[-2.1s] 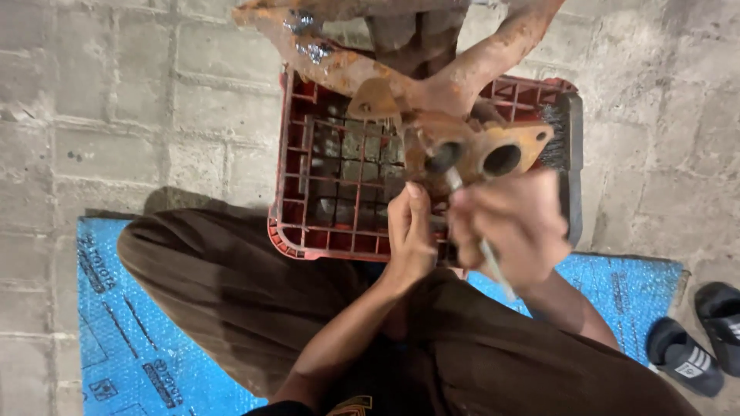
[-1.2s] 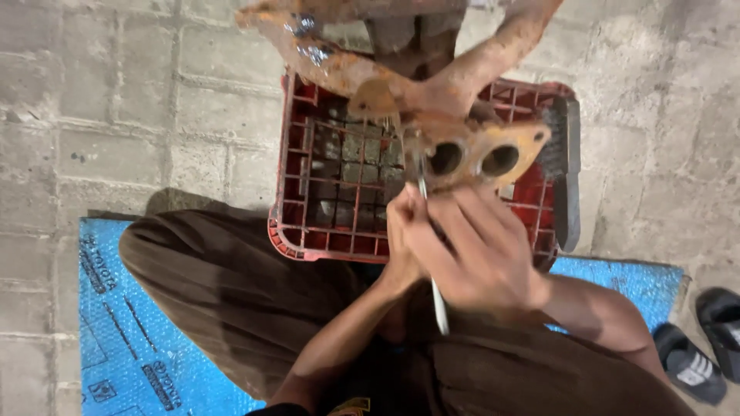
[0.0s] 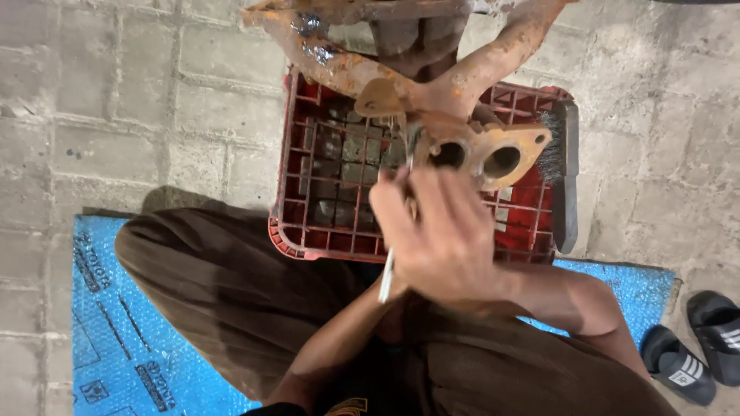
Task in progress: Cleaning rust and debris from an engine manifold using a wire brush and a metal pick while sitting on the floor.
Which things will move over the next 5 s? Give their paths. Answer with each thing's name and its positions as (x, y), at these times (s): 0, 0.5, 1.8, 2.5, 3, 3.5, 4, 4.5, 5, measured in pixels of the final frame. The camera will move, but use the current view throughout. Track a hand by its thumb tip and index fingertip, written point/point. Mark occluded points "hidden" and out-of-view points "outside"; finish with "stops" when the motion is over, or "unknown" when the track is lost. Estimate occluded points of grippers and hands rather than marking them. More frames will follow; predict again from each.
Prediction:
small metal-handled wire brush: (399, 214) (401, 222) (518, 193) (515, 173) (511, 195) (514, 170) (508, 175) (501, 185) (495, 171)
left hand: (424, 207)/(422, 193) (429, 222)/(420, 192) (380, 194)/(435, 151) (381, 191)/(438, 157) (391, 184)/(440, 170) (376, 194)/(441, 162) (375, 198)/(443, 164) (374, 196)/(433, 163) (394, 189)/(458, 171)
right hand: (390, 172)/(401, 189) (391, 175)/(402, 191) (487, 190)/(485, 188) (476, 188)/(478, 166) (470, 196)/(487, 192) (468, 188)/(476, 179) (460, 187)/(470, 188) (471, 198)/(465, 186) (500, 187)/(494, 178)

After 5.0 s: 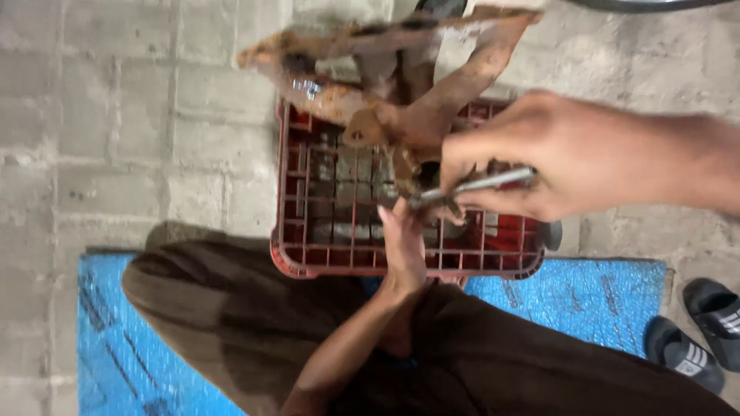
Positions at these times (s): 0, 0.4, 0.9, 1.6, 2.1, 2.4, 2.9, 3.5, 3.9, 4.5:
small metal-handled wire brush: (474, 186) (478, 180) (464, 172) (464, 181) (461, 165) (460, 162) (459, 163) (460, 162) (463, 187) (456, 169)
left hand: (382, 209)/(442, 186) (376, 209)/(434, 177) (375, 214)/(442, 188) (369, 217)/(439, 190) (363, 217)/(433, 181) stops
right hand: (481, 200)/(474, 192) (539, 162)/(501, 167) (503, 172)/(453, 162) (518, 172)/(452, 173) (506, 160)/(449, 163) (507, 164)/(450, 160) (496, 163)/(454, 163) (497, 161)/(449, 163) (487, 169)/(443, 174) (478, 168)/(440, 168)

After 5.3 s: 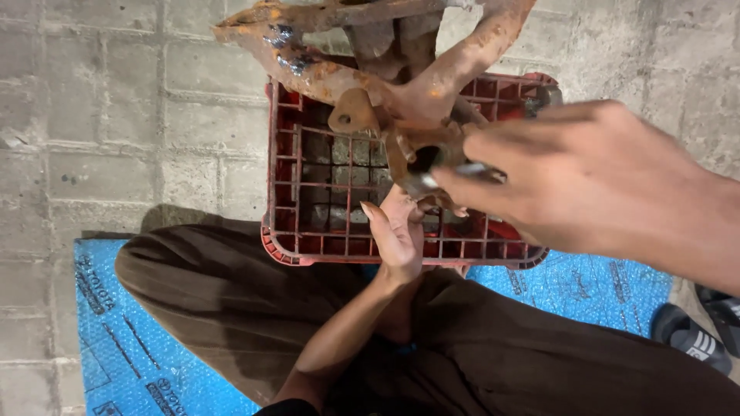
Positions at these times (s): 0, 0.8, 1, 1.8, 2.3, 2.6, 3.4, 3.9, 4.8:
small metal-handled wire brush: (472, 170) (490, 158) (498, 146) (489, 134) (519, 142) (511, 144) (517, 153) (566, 161) (488, 227)
left hand: (363, 204)/(440, 178) (362, 205)/(435, 169) (362, 205)/(435, 166) (361, 204)/(425, 162) (367, 207)/(425, 169) (366, 206)/(426, 163) (364, 205)/(424, 167) (381, 202)/(409, 177) (407, 190)/(433, 206)
right hand: (508, 182)/(448, 171) (526, 167)/(466, 153) (562, 167)/(482, 143) (594, 132)/(524, 131) (566, 144)/(502, 144) (563, 159)/(498, 141) (560, 158)/(524, 150) (560, 175)/(581, 147) (481, 228)/(486, 231)

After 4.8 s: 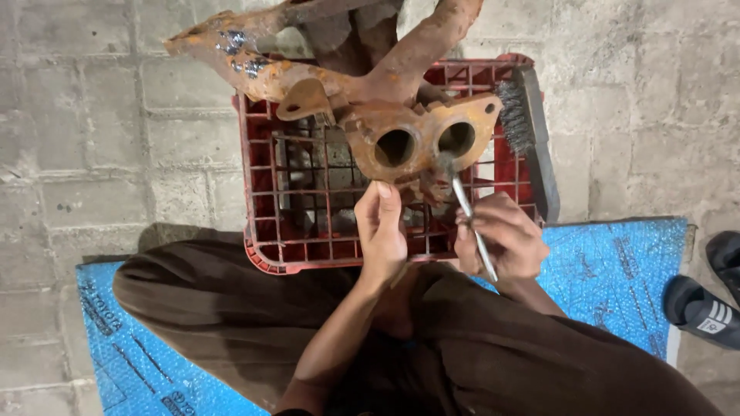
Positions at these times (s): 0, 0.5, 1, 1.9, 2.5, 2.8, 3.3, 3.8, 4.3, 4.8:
rusty exhaust manifold: (362, 88) (358, 84) (365, 86) (384, 97) (386, 95) (386, 96) (385, 99) (384, 102) stops
small metal-handled wire brush: (469, 217) (460, 235) (494, 216) (556, 201) (549, 219) (532, 230) (553, 210) (519, 233) (504, 248) (483, 247)
left hand: (383, 188)/(411, 201) (380, 195)/(407, 187) (392, 190)/(416, 181) (431, 180)/(452, 165) (435, 179)/(456, 170) (436, 180)/(458, 171) (435, 182)/(457, 174) (385, 201)/(443, 169) (384, 201)/(428, 172) (384, 201)/(423, 177)
right hand: (462, 219)/(468, 221) (454, 226)/(450, 225) (485, 211)/(489, 203) (529, 170)/(526, 169) (523, 175)/(519, 185) (505, 186)/(509, 191) (523, 179)/(521, 183) (490, 210)/(484, 215) (484, 221)/(478, 226) (468, 224)/(466, 226)

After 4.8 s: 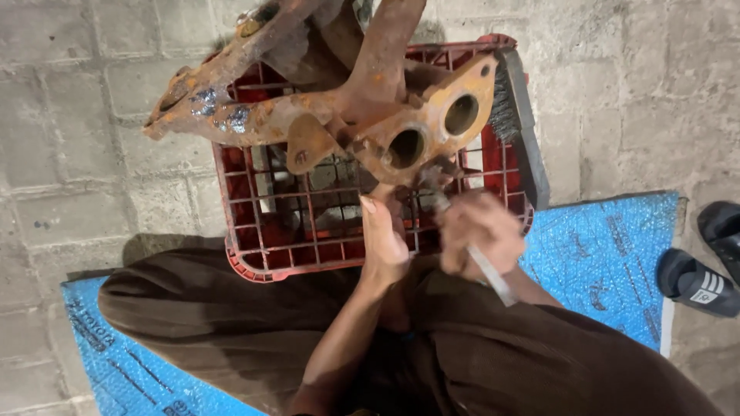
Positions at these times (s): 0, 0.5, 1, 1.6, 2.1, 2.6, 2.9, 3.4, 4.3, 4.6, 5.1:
small metal-handled wire brush: (468, 240) (456, 242) (454, 240) (482, 219) (475, 221) (473, 252) (463, 240) (486, 203) (458, 221) (466, 212) (472, 210)
left hand: (363, 200)/(403, 171) (358, 200)/(412, 164) (361, 201)/(408, 161) (361, 205)/(413, 163) (357, 189)/(411, 158) (344, 206)/(424, 157) (337, 209)/(424, 155) (347, 200)/(417, 158) (357, 209)/(397, 199) (347, 207)/(415, 159) (349, 206)/(411, 167)
right hand: (452, 218)/(450, 218) (449, 241)/(449, 234) (439, 230)/(434, 221) (455, 205)/(453, 212) (449, 207)/(443, 208) (432, 228)/(432, 223) (423, 226)/(423, 222) (441, 199)/(448, 187) (418, 219)/(422, 215) (424, 211)/(426, 201) (426, 214)/(431, 203)

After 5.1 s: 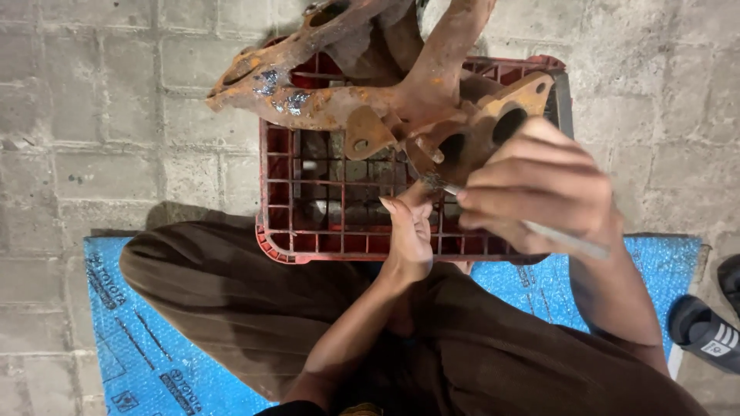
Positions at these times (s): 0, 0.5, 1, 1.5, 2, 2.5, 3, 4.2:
small metal-handled wire brush: (515, 220) (525, 241) (532, 248) (515, 246) (504, 246) (501, 257) (491, 256) (590, 224)
left hand: (386, 201)/(449, 173) (423, 205)/(439, 178) (384, 198)/(454, 158) (373, 195)/(461, 164) (366, 197)/(454, 164) (374, 201)/(448, 165) (371, 205)/(454, 178) (375, 203)/(467, 176)
right hand: (466, 218)/(474, 207) (479, 231)/(486, 226) (497, 220)/(501, 220) (486, 212)/(489, 225) (477, 212)/(477, 215) (471, 220)/(476, 228) (466, 229)/(471, 233) (552, 203)/(555, 191)

